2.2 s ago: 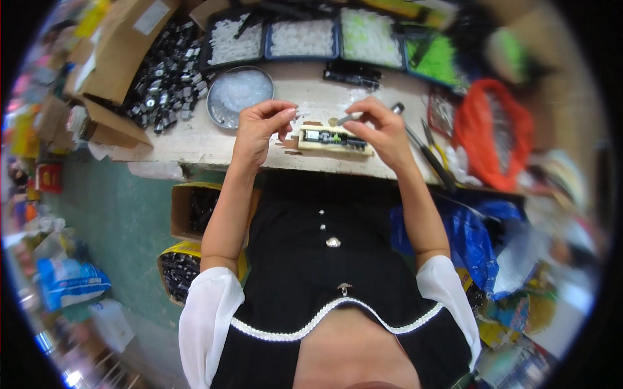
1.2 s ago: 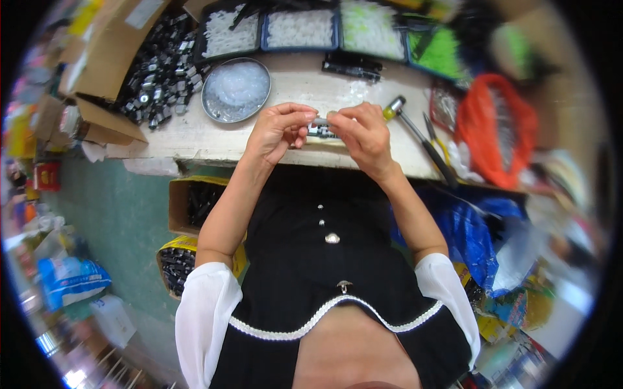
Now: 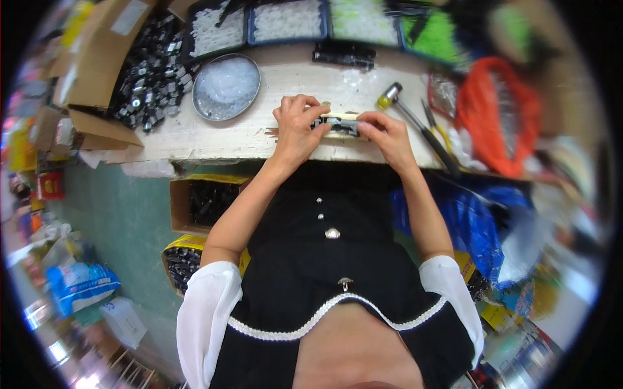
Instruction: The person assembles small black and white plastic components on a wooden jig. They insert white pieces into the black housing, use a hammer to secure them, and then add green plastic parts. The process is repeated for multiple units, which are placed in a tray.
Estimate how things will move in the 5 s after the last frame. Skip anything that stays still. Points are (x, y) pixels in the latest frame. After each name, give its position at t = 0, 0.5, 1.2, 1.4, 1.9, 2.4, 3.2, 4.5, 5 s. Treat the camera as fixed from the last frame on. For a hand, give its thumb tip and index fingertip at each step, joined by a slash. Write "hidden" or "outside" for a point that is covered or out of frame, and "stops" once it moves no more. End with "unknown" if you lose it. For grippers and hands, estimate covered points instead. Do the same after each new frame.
black plastic cover: (418, 27) (418, 27) (418, 27) (418, 27) (418, 27) (418, 27) (422, 9) (313, 122) (330, 125)
left hand: (326, 128)/(327, 111) (326, 129)/(326, 122) (324, 128)/(325, 126) (325, 128)/(326, 126) (324, 128)/(326, 126) (324, 129)/(324, 126) (322, 130)/(321, 127) (303, 133)/(305, 109) (306, 133)/(314, 111)
right hand: (360, 126)/(358, 121) (358, 126)/(358, 122) (358, 125)/(365, 126) (357, 125)/(365, 126) (355, 126)/(365, 126) (353, 126)/(362, 130) (423, 15)/outside (314, 133)/(310, 116) (367, 115)/(371, 102)

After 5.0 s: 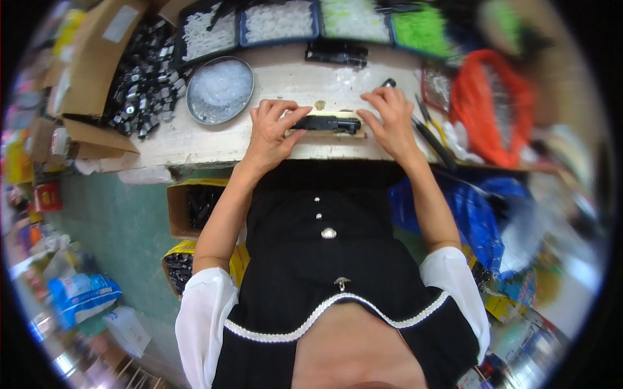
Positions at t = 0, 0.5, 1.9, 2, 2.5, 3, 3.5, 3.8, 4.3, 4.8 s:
small hammer with yellow tip: (414, 121) (401, 109) (373, 127) (371, 130) (370, 119) (327, 100) (331, 127) (390, 114) (404, 108) (401, 116)
black plastic housing: (331, 126) (331, 126) (331, 126) (331, 126) (331, 126) (331, 126) (332, 126) (332, 126) (338, 72) (333, 69)
black plastic cover: (326, 124) (328, 123) (328, 123) (328, 123) (328, 123) (328, 123) (328, 123) (331, 121) (339, 68) (333, 67)
left hand: (302, 133)/(309, 110) (300, 131)/(312, 120) (297, 125)/(326, 124) (299, 122)/(327, 123) (296, 122)/(314, 92) (297, 130)/(282, 87) (290, 140)/(276, 98) (311, 129)/(322, 105) (315, 77)/(326, 71) (267, 86)/(265, 80)
right hand: (362, 113)/(365, 100) (390, 109)/(394, 95) (362, 125)/(367, 122) (360, 130)/(366, 127) (355, 120)/(353, 101) (322, 97)/(327, 99) (320, 123)/(323, 116) (381, 104)/(382, 97) (398, 106)/(398, 97) (329, 26)/(323, 19)

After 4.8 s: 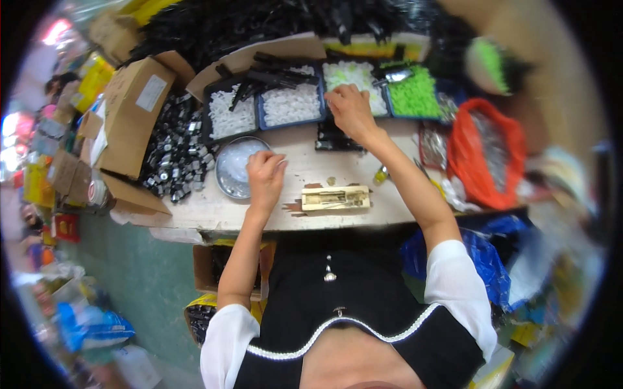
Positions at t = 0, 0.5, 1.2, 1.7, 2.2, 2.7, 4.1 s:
black plastic housing: hidden (279, 68) (289, 62) (325, 200) (309, 207) (316, 203) (334, 205)
small silver motor: hidden hidden hidden (212, 183) (218, 195) (260, 187) (315, 193)
left hand: (285, 164)/(283, 158) (210, 184)/(201, 174) (207, 178)/(196, 172) (224, 187)/(212, 187) (223, 203)/(216, 193) (266, 198)/(260, 186) (287, 108)/(281, 105)
right hand: (334, 105)/(328, 98) (306, 80)/(301, 74) (324, 66)/(327, 65) (347, 186)/(354, 182) (316, 196)/(313, 189) (329, 207)/(317, 196) (427, 146)/(428, 142)

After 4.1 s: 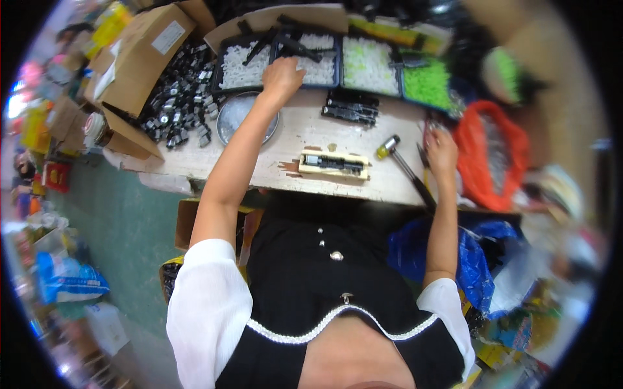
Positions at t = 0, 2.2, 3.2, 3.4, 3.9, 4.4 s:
small white plastic gear: hidden (336, 154) (325, 150) (324, 148) (323, 157) hidden
left hand: (300, 72)/(295, 69) (341, 167)/(344, 149) (322, 154)/(327, 143) (323, 152)/(328, 143) (315, 156)/(316, 146) (320, 161)/(321, 149)
right hand: (432, 135)/(433, 133) (347, 163)/(348, 158) (335, 151)/(336, 146) (332, 150)/(332, 145) (329, 159)/(331, 154) (342, 151)/(341, 148)

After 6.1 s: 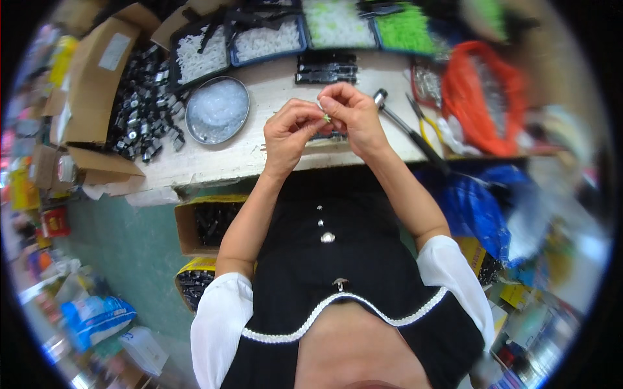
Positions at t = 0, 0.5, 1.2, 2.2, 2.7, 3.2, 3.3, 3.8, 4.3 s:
bright green plastic gear: hidden hidden hidden hidden (389, 35) (339, 108) (334, 112) (323, 113) (320, 114)
thin metal pin: hidden hidden hidden hidden hidden (355, 101) (340, 105) (325, 110) (323, 121)
left hand: (323, 122)/(324, 116) (311, 124)/(312, 120) (314, 141)/(314, 128) (394, 49)/(388, 41) (394, 33)/(392, 32) (340, 113)/(343, 104) (334, 117)/(337, 108) (320, 116)/(323, 112) (313, 114)/(316, 109)
right hand: (323, 98)/(323, 99) (321, 125)/(320, 118) (335, 125)/(334, 120) (422, 92)/(422, 89) (430, 94)/(425, 84) (361, 99)/(358, 96) (346, 103)/(343, 102) (330, 110)/(326, 107) (329, 120)/(329, 114)

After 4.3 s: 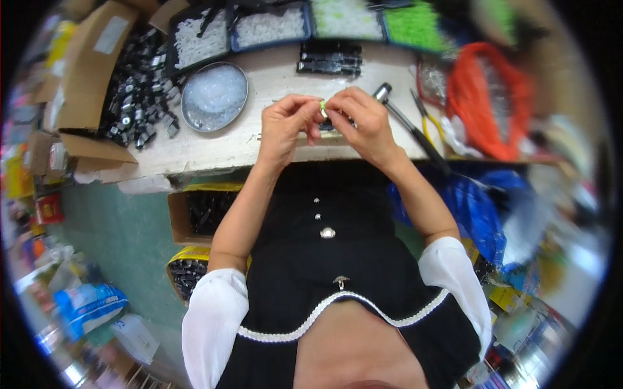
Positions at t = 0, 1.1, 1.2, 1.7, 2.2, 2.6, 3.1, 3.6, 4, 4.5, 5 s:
bright green plastic gear: (322, 105) (320, 123) stops
small white plastic piece: hidden hidden hidden hidden hidden (200, 37) (192, 41) (209, 113) (214, 110) (255, 111) (279, 117)
gray metal strip: hidden hidden hidden hidden hidden hidden hidden hidden (429, 80) (316, 104) (297, 115)
left hand: (314, 105)/(318, 100) (313, 127)/(312, 125) (317, 126)/(316, 120) (323, 129)/(320, 123) (213, 49)/(205, 41) (203, 41)/(201, 36) (189, 40)/(191, 35) (208, 117)/(206, 110) (212, 115)/(213, 109) (254, 117)/(252, 110) (278, 122)/(275, 115)
right hand: (331, 112)/(331, 106) (330, 121)/(329, 116) (345, 113)/(344, 107) (424, 89)/(424, 85) (498, 112)/(502, 103) (501, 106)/(505, 101) (506, 95)/(510, 91) (466, 83)/(467, 73) (434, 86)/(436, 75) (323, 111)/(318, 99) (314, 118)/(306, 108)

